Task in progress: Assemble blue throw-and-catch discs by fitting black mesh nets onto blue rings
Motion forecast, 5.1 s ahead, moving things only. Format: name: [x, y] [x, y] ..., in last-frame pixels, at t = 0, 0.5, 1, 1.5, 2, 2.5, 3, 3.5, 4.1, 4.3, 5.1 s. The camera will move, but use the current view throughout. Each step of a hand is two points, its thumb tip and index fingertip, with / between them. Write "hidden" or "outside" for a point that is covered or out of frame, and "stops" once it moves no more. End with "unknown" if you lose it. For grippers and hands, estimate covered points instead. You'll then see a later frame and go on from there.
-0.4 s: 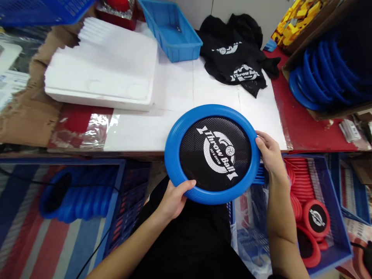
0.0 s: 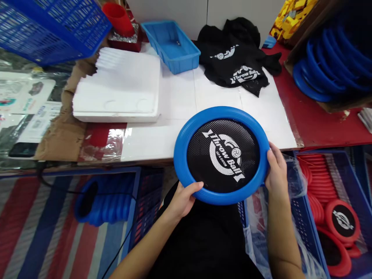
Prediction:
assembled blue disc with black mesh: [222, 155] [225, 149] [226, 146] [246, 165] [220, 188] [219, 184] [224, 187] [219, 187] [224, 195] [225, 197] [216, 195]
left hand: [204, 181]/[200, 168] [215, 178]/[211, 172] [208, 172]/[205, 163] [207, 194]/[202, 174] [200, 202]/[210, 177] [182, 192]/[193, 174] [214, 198]/[223, 185] [193, 202]/[203, 179] [195, 205]/[208, 183] [195, 206]/[208, 184] [175, 200]/[186, 180]
right hand: [267, 152]/[267, 143] [248, 179]/[248, 171] [247, 177]/[248, 168] [268, 182]/[300, 172] [239, 199]/[234, 183] [251, 193]/[246, 180] [236, 197]/[234, 187] [243, 194]/[237, 182] [243, 209]/[244, 188] [240, 214]/[241, 189] [250, 203]/[249, 183]

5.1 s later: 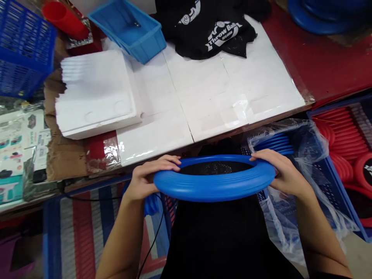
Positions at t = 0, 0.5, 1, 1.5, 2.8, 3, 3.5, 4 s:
assembled blue disc with black mesh: [214, 177] [224, 175] [226, 169] [217, 176] [218, 169] [226, 171] [225, 174] [216, 148]
left hand: [171, 191]/[179, 170] [208, 191]/[218, 171] [222, 182]/[226, 167] [186, 195]/[190, 166] [190, 198]/[192, 162] [207, 187]/[210, 163] [215, 188]/[215, 168] [170, 164]/[172, 142]
right hand: [254, 177]/[249, 158] [245, 192]/[241, 168] [235, 180]/[234, 166] [252, 180]/[250, 161] [250, 172]/[253, 152] [251, 179]/[254, 155] [237, 182]/[238, 163] [264, 153]/[262, 142]

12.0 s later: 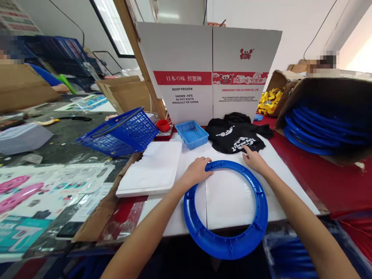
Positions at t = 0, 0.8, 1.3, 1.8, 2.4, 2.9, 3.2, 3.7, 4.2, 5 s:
black Throw Ball mesh net: [242, 143] [219, 169] [215, 188] [224, 204] [215, 212] [223, 201] [222, 201] [222, 199] stops
left hand: [212, 172]/[213, 163] [210, 154]/[220, 157] [219, 172]/[214, 172] [220, 176]/[214, 176] [224, 191]/[222, 190] [220, 172]/[219, 173] [217, 168]/[218, 169] stops
right hand: [242, 154]/[240, 148] [231, 169]/[226, 167] [225, 173]/[221, 170] [246, 199]/[241, 201] [241, 204]/[236, 205] [227, 177]/[229, 176] [226, 169]/[223, 168] [225, 167]/[218, 166] [227, 168]/[219, 167] [228, 169]/[223, 167]

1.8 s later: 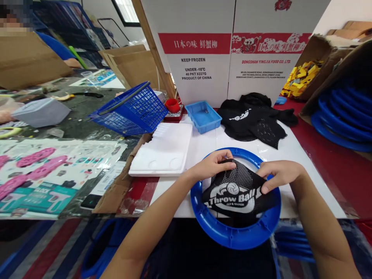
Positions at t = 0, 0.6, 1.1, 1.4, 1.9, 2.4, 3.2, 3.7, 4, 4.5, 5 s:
blue plastic ring: [235, 197] [235, 197] [237, 199] [236, 198] [236, 198] [236, 197] [236, 198] [236, 190] [237, 186] stops
black Throw Ball mesh net: [237, 195] [228, 203] [235, 191] [234, 189] [233, 187] [233, 185] [233, 184] [237, 181] [234, 175] stops
left hand: [237, 168]/[229, 166] [240, 184]/[237, 182] [234, 161]/[233, 161] [232, 156]/[231, 157] [231, 154]/[234, 155] [230, 154]/[234, 154] [230, 154]/[232, 156] [236, 177]/[242, 169] [244, 204]/[244, 204] [233, 183]/[237, 182] [232, 199]/[243, 195]
right hand: [266, 196]/[258, 195] [260, 202]/[252, 199] [243, 168]/[244, 166] [241, 157]/[237, 156] [240, 156]/[232, 154] [242, 157]/[233, 154] [243, 158]/[236, 155] [242, 153]/[235, 149] [243, 152]/[236, 149] [239, 187]/[234, 179] [251, 205]/[241, 202]

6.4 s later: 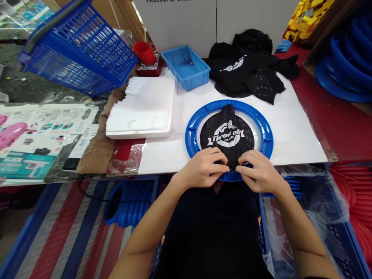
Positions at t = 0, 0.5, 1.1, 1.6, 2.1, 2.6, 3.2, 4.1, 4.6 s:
blue plastic ring: [229, 139] [237, 153] [226, 165] [225, 166] [225, 167] [225, 167] [225, 166] [221, 138] [226, 129]
black Throw Ball mesh net: [227, 136] [231, 146] [225, 150] [224, 149] [224, 148] [224, 148] [224, 147] [217, 130] [221, 124]
left hand: [224, 169]/[229, 172] [215, 156]/[219, 139] [220, 132]/[218, 129] [223, 127]/[223, 127] [223, 122]/[223, 118] [216, 120]/[220, 121] [216, 120]/[219, 120] [201, 110]/[200, 110] [202, 109]/[197, 114]
right hand: [243, 171]/[234, 172] [239, 178]/[229, 177] [226, 129]/[222, 133] [232, 123]/[223, 128] [228, 120]/[221, 119] [228, 122]/[220, 124] [230, 122]/[218, 123] [250, 102]/[245, 100] [246, 120]/[244, 119]

